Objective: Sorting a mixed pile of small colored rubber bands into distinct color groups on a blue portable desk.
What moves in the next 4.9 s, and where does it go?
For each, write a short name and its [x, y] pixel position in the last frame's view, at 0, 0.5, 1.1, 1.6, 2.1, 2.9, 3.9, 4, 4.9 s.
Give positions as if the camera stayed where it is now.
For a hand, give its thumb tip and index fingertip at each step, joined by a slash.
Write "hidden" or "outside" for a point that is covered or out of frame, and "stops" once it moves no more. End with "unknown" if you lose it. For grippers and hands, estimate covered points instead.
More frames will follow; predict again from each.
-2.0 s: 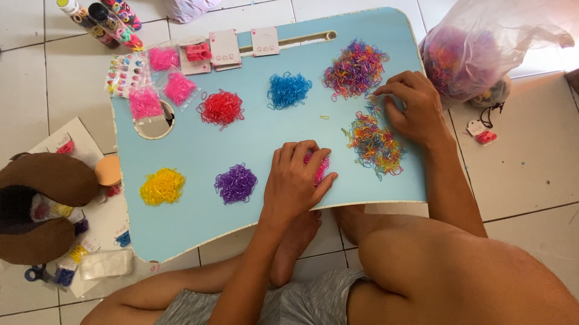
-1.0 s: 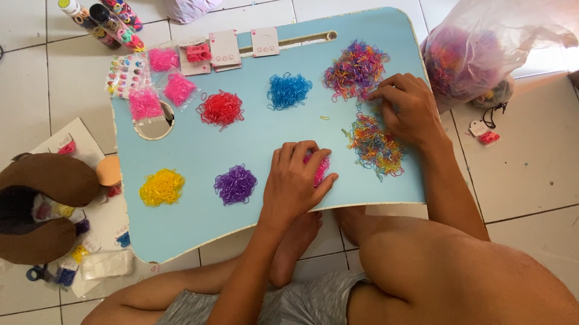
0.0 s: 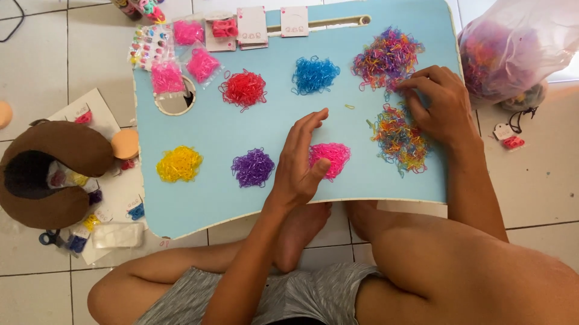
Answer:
left hand: [329, 158]/[325, 113] [356, 175]/[330, 113] [360, 172]/[336, 114] [362, 172]/[341, 115] [363, 171]/[340, 116] [361, 169]/[342, 119] [350, 169]/[341, 135] [352, 178]/[347, 144] [350, 164]/[350, 146]
right hand: [409, 94]/[402, 87] [413, 90]/[404, 81] [412, 89]/[406, 79] [399, 90]/[398, 81] [401, 91]/[401, 88] [377, 109]/[377, 103] [406, 103]/[404, 99] [413, 106]/[413, 101] [413, 96]/[411, 90]

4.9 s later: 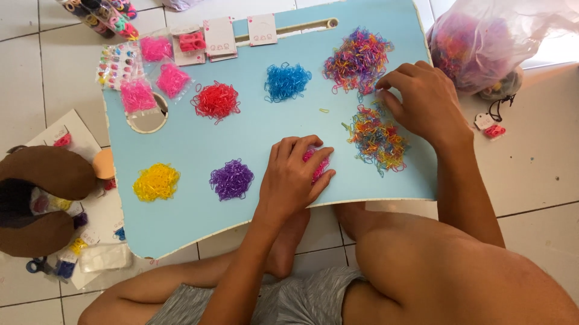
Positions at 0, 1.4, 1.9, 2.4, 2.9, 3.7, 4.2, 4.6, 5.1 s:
purple rubber band: hidden [367, 94] [366, 93] [243, 160] hidden hidden hidden hidden hidden
yellow rubber band: hidden hidden hidden hidden hidden [383, 167] [386, 162] [358, 176] [153, 178]
left hand: [329, 169]/[328, 151] [337, 133]/[334, 114] [366, 94]/[360, 86] [238, 165]/[235, 163] [218, 185]/[217, 181] [218, 181]/[216, 176] [277, 186]/[275, 174] [350, 183]/[349, 178] [152, 181]/[151, 175]
right hand: [387, 96]/[385, 90] [372, 92]/[373, 93] [370, 94]/[369, 92] [385, 85]/[382, 84] [379, 108]/[376, 102] [391, 171]/[390, 166] [391, 167]/[389, 158] [365, 177]/[365, 162] [378, 145]/[374, 133]

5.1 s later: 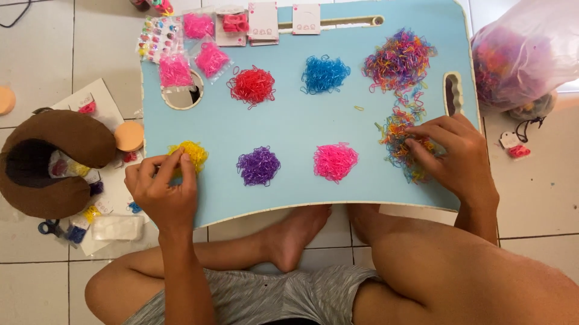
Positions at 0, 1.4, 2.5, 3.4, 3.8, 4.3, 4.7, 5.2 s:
left hand: [182, 155]/[181, 149] [284, 167]/[288, 160] [374, 140]/[378, 144] [271, 81]/[267, 83] [306, 115]/[303, 105] [363, 173]/[362, 140] [363, 175]/[359, 142] [360, 173]/[356, 141]
right hand: [412, 145]/[410, 131] [396, 140]/[400, 134] [411, 130]/[406, 130] [418, 121]/[415, 122] [420, 122]/[416, 123] [391, 120]/[389, 115] [400, 116]/[403, 110] [413, 189]/[414, 181]

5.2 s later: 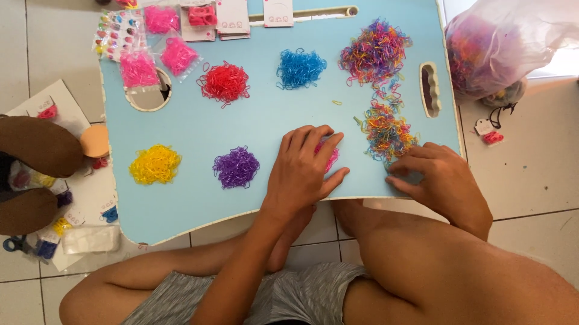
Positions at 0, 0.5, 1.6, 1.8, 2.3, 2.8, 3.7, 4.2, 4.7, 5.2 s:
left hand: [343, 168]/[337, 135] [344, 168]/[338, 135] [339, 137]/[336, 114] [350, 176]/[351, 140] [327, 152]/[308, 111] [339, 163]/[344, 148] [338, 160]/[328, 125] [306, 138]/[310, 112] [338, 160]/[338, 149] [336, 159]/[337, 152]
right hand: [395, 181]/[396, 173] [395, 160]/[394, 152] [395, 146]/[394, 139] [391, 156]/[388, 147] [387, 155]/[389, 147] [410, 111]/[411, 104] [389, 85]/[389, 82] [350, 124]/[347, 125] [412, 83]/[411, 84] [413, 91]/[411, 86]

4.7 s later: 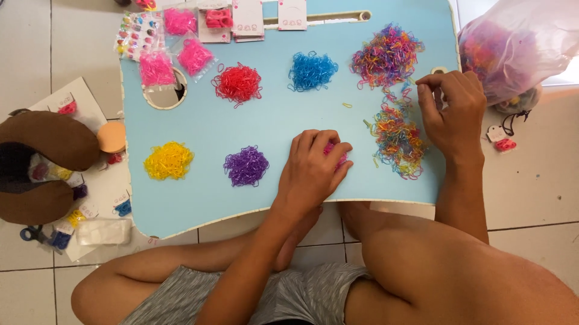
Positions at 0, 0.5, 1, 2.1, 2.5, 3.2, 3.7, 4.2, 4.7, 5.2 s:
left hand: [346, 161]/[346, 150] [344, 160]/[345, 152] [346, 160]/[346, 151] [345, 161]/[344, 152] [344, 162]/[344, 153] [341, 152]/[336, 129] [317, 150]/[316, 151] [339, 139]/[328, 141] [323, 123]/[320, 122] [343, 172]/[317, 127]
right hand: [422, 86]/[421, 87] [423, 94]/[421, 88] [424, 108]/[410, 100] [395, 92]/[391, 89] [394, 84]/[396, 83] [352, 125]/[354, 127] [373, 113]/[372, 111] [374, 109]/[371, 107] [361, 122]/[359, 117] [336, 142]/[335, 140]

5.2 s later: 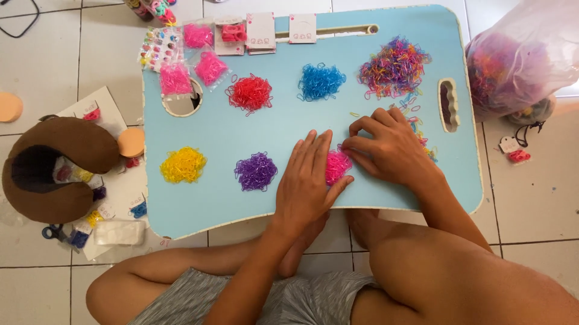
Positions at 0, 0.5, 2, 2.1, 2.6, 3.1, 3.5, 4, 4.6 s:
yellow rubber band: hidden hidden hidden hidden hidden hidden [370, 141] [357, 145] [166, 159]
left hand: [354, 176]/[329, 133] [353, 178]/[332, 134] [248, 168]/[249, 162] [248, 168]/[248, 162] [248, 171]/[248, 164] [279, 167]/[276, 154] [367, 147]/[363, 136] [347, 149]/[346, 144] [169, 163]/[168, 160]
right hand: [347, 147]/[347, 145] [349, 141]/[353, 139] [415, 111]/[413, 104] [413, 109]/[414, 104] [413, 111]/[418, 106] [408, 113]/[409, 113] [372, 130]/[376, 136] [358, 136]/[364, 141] [404, 112]/[405, 111]

